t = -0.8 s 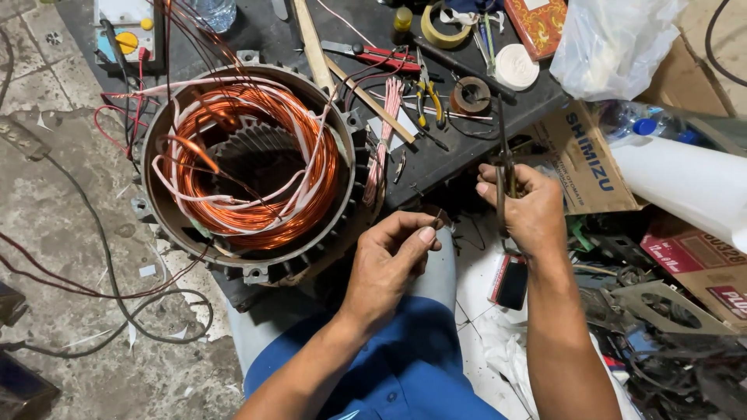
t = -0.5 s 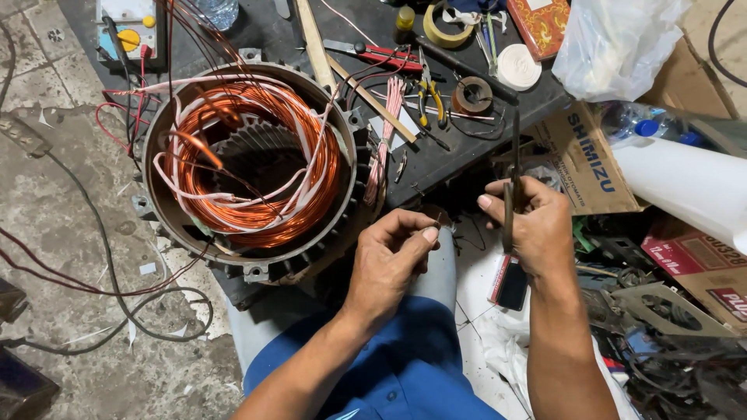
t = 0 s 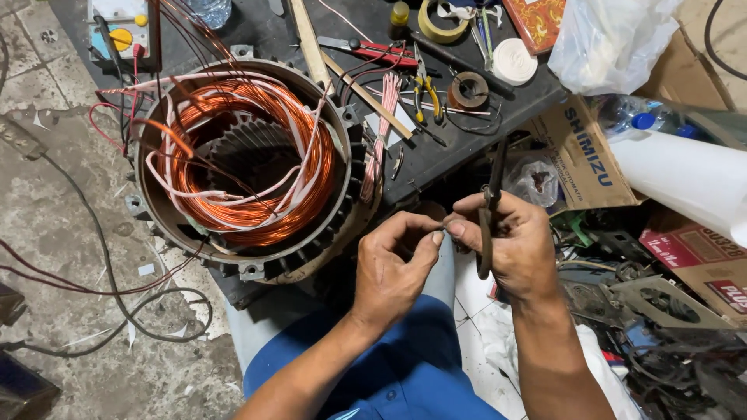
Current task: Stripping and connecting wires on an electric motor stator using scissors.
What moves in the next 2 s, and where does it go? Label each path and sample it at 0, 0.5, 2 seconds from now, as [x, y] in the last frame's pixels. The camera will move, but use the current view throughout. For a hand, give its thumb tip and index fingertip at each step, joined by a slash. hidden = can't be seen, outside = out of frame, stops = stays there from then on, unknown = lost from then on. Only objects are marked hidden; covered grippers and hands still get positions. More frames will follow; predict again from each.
large metal scissors: [491, 201] [501, 191] [450, 140]
short thin copper wire piece: [444, 226] [451, 227] [473, 236]
left hand: [438, 233]/[443, 225] [439, 236]/[448, 223] [418, 264]/[460, 263]
right hand: [444, 225]/[455, 206] [460, 217]/[462, 198] [468, 235]/[469, 228]

